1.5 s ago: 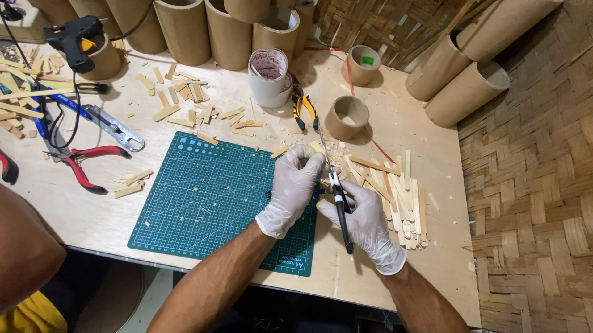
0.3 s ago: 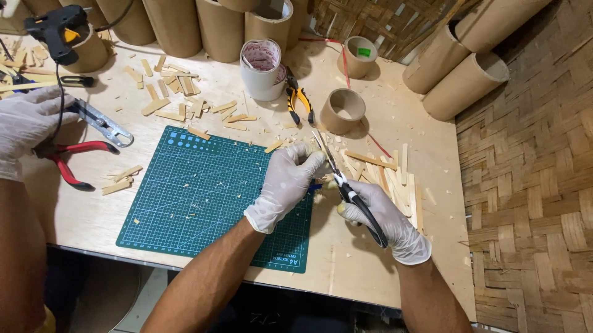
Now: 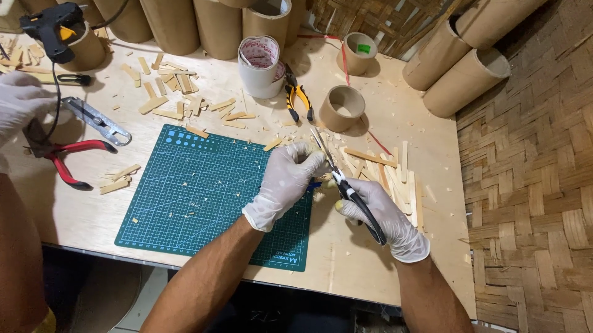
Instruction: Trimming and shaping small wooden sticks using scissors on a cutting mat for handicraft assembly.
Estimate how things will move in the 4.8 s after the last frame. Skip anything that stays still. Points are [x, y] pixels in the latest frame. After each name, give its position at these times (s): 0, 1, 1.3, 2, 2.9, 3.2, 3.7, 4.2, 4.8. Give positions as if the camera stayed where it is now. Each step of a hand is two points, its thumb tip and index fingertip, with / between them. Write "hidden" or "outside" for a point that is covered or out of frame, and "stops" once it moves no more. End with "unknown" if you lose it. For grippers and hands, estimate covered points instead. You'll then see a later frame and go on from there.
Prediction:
black and white scissors: [340, 181] [339, 180] [337, 178] [371, 167] [372, 168] [372, 167] [368, 167] [371, 165] [360, 169]
short wooden stick piece: [318, 142] [321, 151] [320, 150] [345, 165] stops
left hand: [334, 154]/[330, 162] [335, 152]/[329, 163] [333, 152]/[327, 159] [340, 156]/[337, 157] [341, 165]/[335, 160] [344, 166]/[336, 163] stops
right hand: [333, 204]/[333, 203] [323, 201]/[334, 202] [322, 204]/[329, 202] [336, 173]/[354, 154] [341, 170]/[364, 149] [344, 169]/[369, 148] [344, 168]/[373, 147] [343, 167]/[375, 146] [351, 170]/[373, 148]

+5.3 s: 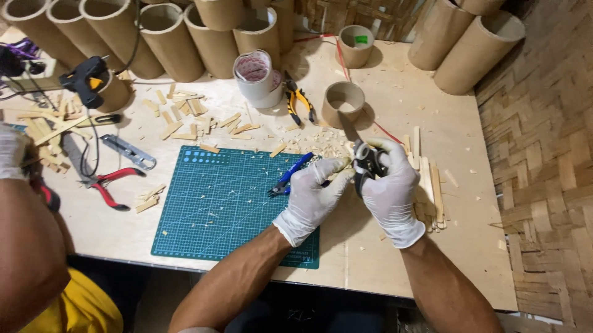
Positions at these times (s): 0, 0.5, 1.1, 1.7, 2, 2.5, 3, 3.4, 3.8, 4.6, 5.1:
black and white scissors: [362, 154] [389, 144] [361, 176] [365, 166] [383, 152] [375, 150] [350, 170] [281, 294] outside [296, 309] [364, 136]
short wooden stick piece: [348, 165] [358, 166] [346, 177] [351, 169] [335, 160] hidden hidden hidden hidden hidden [149, 193]
left hand: [355, 172]/[351, 161] [349, 175]/[352, 169] [348, 172]/[344, 176] [350, 178]/[347, 170] [338, 167]/[340, 162] [142, 193]/[133, 185] [161, 199]/[154, 195] [179, 153]/[177, 141] [181, 136]/[188, 132] [189, 113]/[192, 113] [323, 171]/[324, 156]
right hand: [358, 160]/[367, 138] [366, 167]/[376, 159] [341, 194]/[353, 155] [345, 184]/[360, 157] [362, 169]/[377, 149] [356, 169]/[372, 145] [358, 190]/[359, 166] [344, 206]/[341, 178] [339, 185]/[339, 160] [346, 254]/[352, 223] [343, 154]/[357, 123]

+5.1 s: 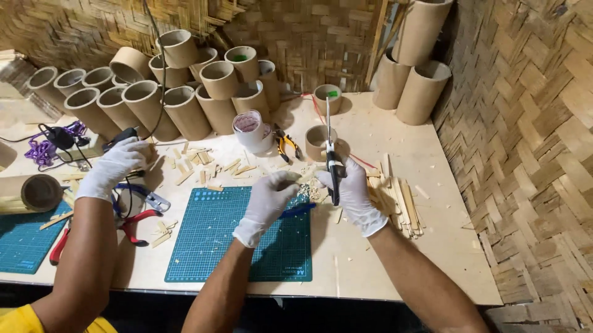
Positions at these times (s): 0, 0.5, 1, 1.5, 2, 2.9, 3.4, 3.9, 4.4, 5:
black and white scissors: [331, 159] [331, 165] [330, 167] [319, 173] [325, 178] [299, 191] [304, 192] stops
short wooden stick piece: hidden hidden hidden [213, 152] [286, 162] [278, 161] stops
left hand: [301, 190]/[301, 178] [218, 185]/[223, 176] [207, 171]/[214, 167] [222, 153]/[220, 150] [291, 163]/[289, 163] [281, 160]/[280, 170] [282, 159]/[281, 169] stops
right hand: [316, 175]/[324, 151] [317, 184]/[328, 162] [317, 184]/[327, 164] [310, 193]/[317, 172] [314, 188]/[318, 174] [288, 215]/[294, 206] [291, 207]/[295, 202] [293, 206]/[293, 196] [296, 209]/[296, 199] [294, 208]/[298, 204]

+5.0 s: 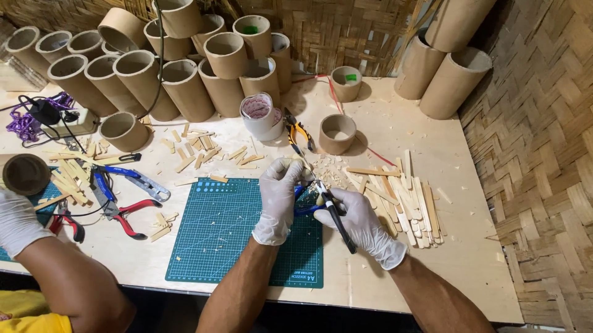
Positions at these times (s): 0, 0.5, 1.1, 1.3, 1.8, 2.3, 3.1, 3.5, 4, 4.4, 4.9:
short wooden stick piece: [298, 160] [298, 161] [296, 160] [299, 161] [298, 162] [299, 162] [296, 156] [286, 157] [297, 157] [304, 158] [312, 158]
left hand: [304, 159]/[301, 167] [305, 158]/[302, 166] [304, 158]/[305, 166] [312, 160]/[311, 168] [311, 159]/[313, 168] [310, 160]/[312, 167] [301, 160]/[302, 164] [292, 163]/[286, 168] [304, 160]/[292, 158] [314, 165]/[304, 150] [318, 169]/[315, 156]
right hand: [312, 213]/[315, 208] [314, 215]/[320, 210] [316, 210]/[326, 201] [313, 211]/[323, 194] [315, 206]/[322, 194] [317, 207]/[324, 198] [311, 213]/[314, 211] [324, 215]/[325, 219] [325, 218]/[327, 225] [330, 216]/[333, 222] [327, 212]/[333, 215]

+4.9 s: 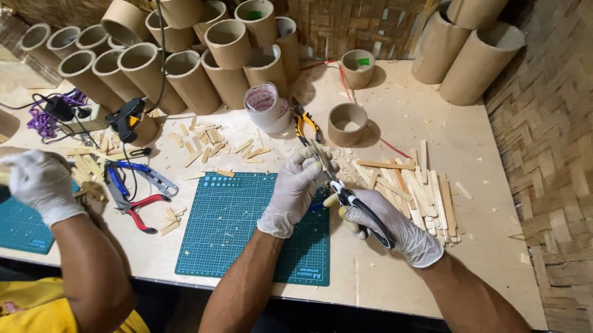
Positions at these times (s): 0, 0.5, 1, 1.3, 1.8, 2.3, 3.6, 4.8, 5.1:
black and white scissors: [339, 190] [342, 188] [340, 186] [340, 186] [340, 188] [337, 190] [373, 182] [364, 179] [373, 171]
short wooden stick piece: [317, 152] [322, 158] [320, 158] [321, 159] [323, 159] [318, 159] [348, 178] [347, 185] [361, 181]
left hand: [323, 164]/[320, 150] [328, 164]/[329, 158] [329, 162]/[331, 156] [330, 163]/[332, 156] [329, 162]/[330, 157] [320, 165]/[326, 158] [351, 181]/[342, 184] [354, 186]/[351, 189] [362, 187]/[360, 179]
right hand: [332, 210]/[339, 212] [330, 208]/[336, 206] [332, 205]/[335, 203] [329, 208]/[331, 205] [328, 204]/[331, 202] [327, 216]/[334, 214] [355, 180]/[368, 160] [361, 179]/[368, 156] [370, 179]/[382, 155]

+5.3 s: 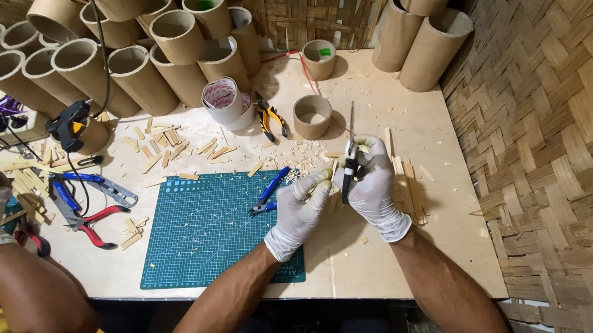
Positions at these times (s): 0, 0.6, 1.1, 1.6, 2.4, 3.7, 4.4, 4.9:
black and white scissors: [350, 157] [356, 156] [353, 159] [323, 174] [311, 184] [311, 187] [310, 186] [307, 183]
short wooden stick piece: [334, 171] [322, 173] [319, 170] [275, 153] [282, 153] [285, 157] [283, 156] [286, 149]
left hand: [331, 183]/[330, 174] [318, 173]/[315, 168] [316, 169]/[314, 174] [276, 155]/[283, 164] [286, 157]/[290, 167] [291, 159]/[295, 171] [290, 160]/[294, 171] [294, 161]/[298, 165]
right hand: [335, 169]/[349, 142] [328, 168]/[343, 144] [322, 174]/[333, 150] [313, 199]/[317, 190] [298, 207]/[306, 203] [297, 209]/[309, 205] [298, 206]/[305, 202] [295, 205]/[305, 198]

